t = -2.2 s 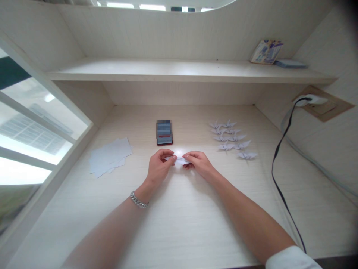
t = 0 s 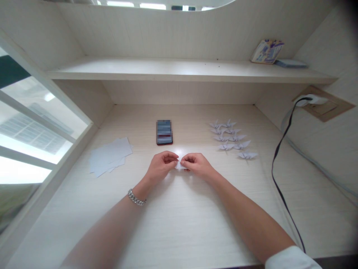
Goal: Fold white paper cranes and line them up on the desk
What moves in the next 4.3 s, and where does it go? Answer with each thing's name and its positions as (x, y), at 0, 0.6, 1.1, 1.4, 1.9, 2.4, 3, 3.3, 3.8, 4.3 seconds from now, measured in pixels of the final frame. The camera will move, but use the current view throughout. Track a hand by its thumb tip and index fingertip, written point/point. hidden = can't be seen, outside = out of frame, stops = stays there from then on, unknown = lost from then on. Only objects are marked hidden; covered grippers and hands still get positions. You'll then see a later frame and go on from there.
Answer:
left hand: (177, 163)/(178, 158) (178, 161)/(177, 157) (178, 161)/(177, 157) (179, 164)/(178, 159) (178, 163)/(174, 158) (178, 163)/(176, 158) (177, 163)/(178, 157) (176, 159)/(175, 152) (178, 159)/(175, 149) (180, 161)/(178, 159)
right hand: (182, 163)/(181, 166) (181, 160)/(181, 162) (182, 161)/(180, 162) (183, 164)/(180, 166) (185, 166)/(182, 167) (182, 164)/(182, 167) (182, 163)/(182, 166) (182, 159)/(182, 162) (182, 160)/(181, 161) (183, 156)/(183, 158)

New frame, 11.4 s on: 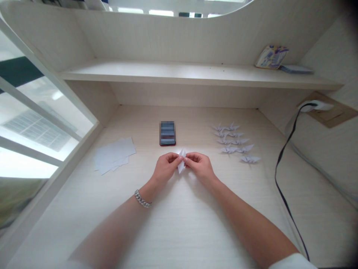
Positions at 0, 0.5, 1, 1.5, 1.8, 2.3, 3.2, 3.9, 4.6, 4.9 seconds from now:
left hand: (184, 158)/(183, 161) (186, 161)/(186, 164) (187, 162)/(184, 166) (187, 163)/(184, 167) (187, 163)/(184, 166) (187, 164)/(185, 167) stops
right hand: (184, 159)/(184, 158) (186, 158)/(185, 158) (187, 156)/(187, 157) (189, 155)/(188, 157) (194, 149)/(192, 152) (186, 160)/(189, 154) (195, 149)/(192, 148) (186, 159)/(187, 154) (184, 159)/(186, 163) (191, 152)/(192, 159)

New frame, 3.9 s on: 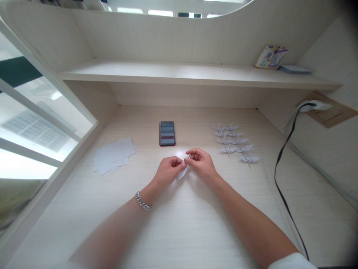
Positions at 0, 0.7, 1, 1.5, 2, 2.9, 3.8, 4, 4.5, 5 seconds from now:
partly folded white paper crane: (184, 167) (183, 166) (187, 160) (187, 160) (184, 159) (185, 157) (184, 161) (185, 162) (185, 162) (183, 158)
left hand: (188, 164)/(185, 168) (187, 163)/(185, 166) (186, 164)/(186, 168) (186, 161)/(187, 162) (184, 159)/(183, 161) (186, 163)/(185, 163) (186, 164)/(186, 160) (185, 164)/(182, 157) (185, 164)/(180, 159) (182, 161)/(178, 157)
right hand: (186, 160)/(186, 154) (184, 159)/(185, 163) (190, 152)/(191, 159) (190, 152)/(190, 159) (183, 159)/(186, 164) (185, 157)/(185, 159) (184, 160)/(184, 159) (183, 161)/(185, 160) (192, 151)/(190, 152) (185, 159)/(186, 157)

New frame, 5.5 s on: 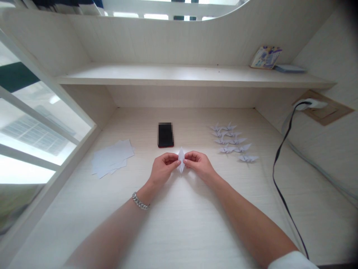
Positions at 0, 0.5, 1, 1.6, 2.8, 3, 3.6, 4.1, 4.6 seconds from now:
right hand: (183, 161)/(184, 159) (185, 151)/(180, 149) (173, 131)/(172, 129) (181, 163)/(182, 160) (183, 163)/(183, 162) (182, 164)/(185, 161) stops

